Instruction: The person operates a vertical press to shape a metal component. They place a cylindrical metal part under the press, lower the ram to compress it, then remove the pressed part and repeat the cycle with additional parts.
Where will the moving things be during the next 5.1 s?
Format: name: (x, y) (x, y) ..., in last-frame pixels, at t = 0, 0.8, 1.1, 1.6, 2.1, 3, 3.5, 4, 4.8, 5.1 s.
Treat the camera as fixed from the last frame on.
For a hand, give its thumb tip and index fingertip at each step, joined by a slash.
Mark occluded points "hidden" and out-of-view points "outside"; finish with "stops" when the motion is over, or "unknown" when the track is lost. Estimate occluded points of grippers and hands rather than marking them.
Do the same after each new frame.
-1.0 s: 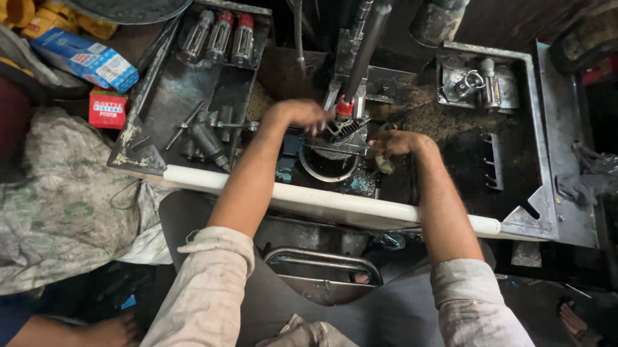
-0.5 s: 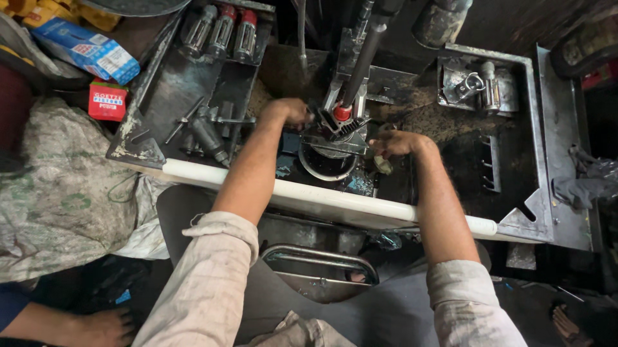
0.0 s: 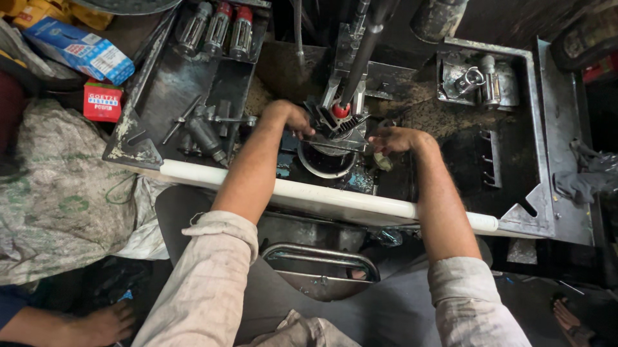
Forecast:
left hand: (317, 138)/(309, 140) (322, 133)/(318, 133) (320, 132)/(312, 134) (318, 130)/(309, 131) (321, 132)/(312, 136) (336, 140)/(329, 120) (344, 161)/(330, 115) (340, 151)/(332, 151) (324, 130)/(306, 137) (325, 131)/(307, 140)
right hand: (365, 140)/(369, 138) (366, 140)/(369, 136) (367, 140)/(371, 136) (367, 140)/(371, 134) (366, 140)/(371, 136) (366, 145)/(365, 139) (368, 151)/(362, 137) (374, 152)/(367, 136) (362, 138)/(368, 144) (365, 146)/(363, 140)

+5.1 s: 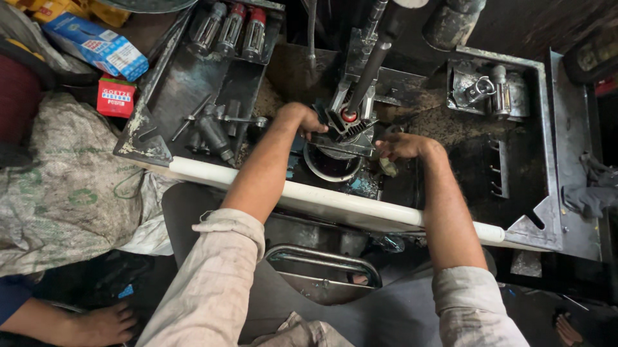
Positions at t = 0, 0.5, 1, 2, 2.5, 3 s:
left hand: (334, 135)/(315, 143) (331, 131)/(314, 138) (315, 130)/(316, 141) (311, 144)/(310, 146) (327, 164)/(317, 155) (325, 155)/(330, 163)

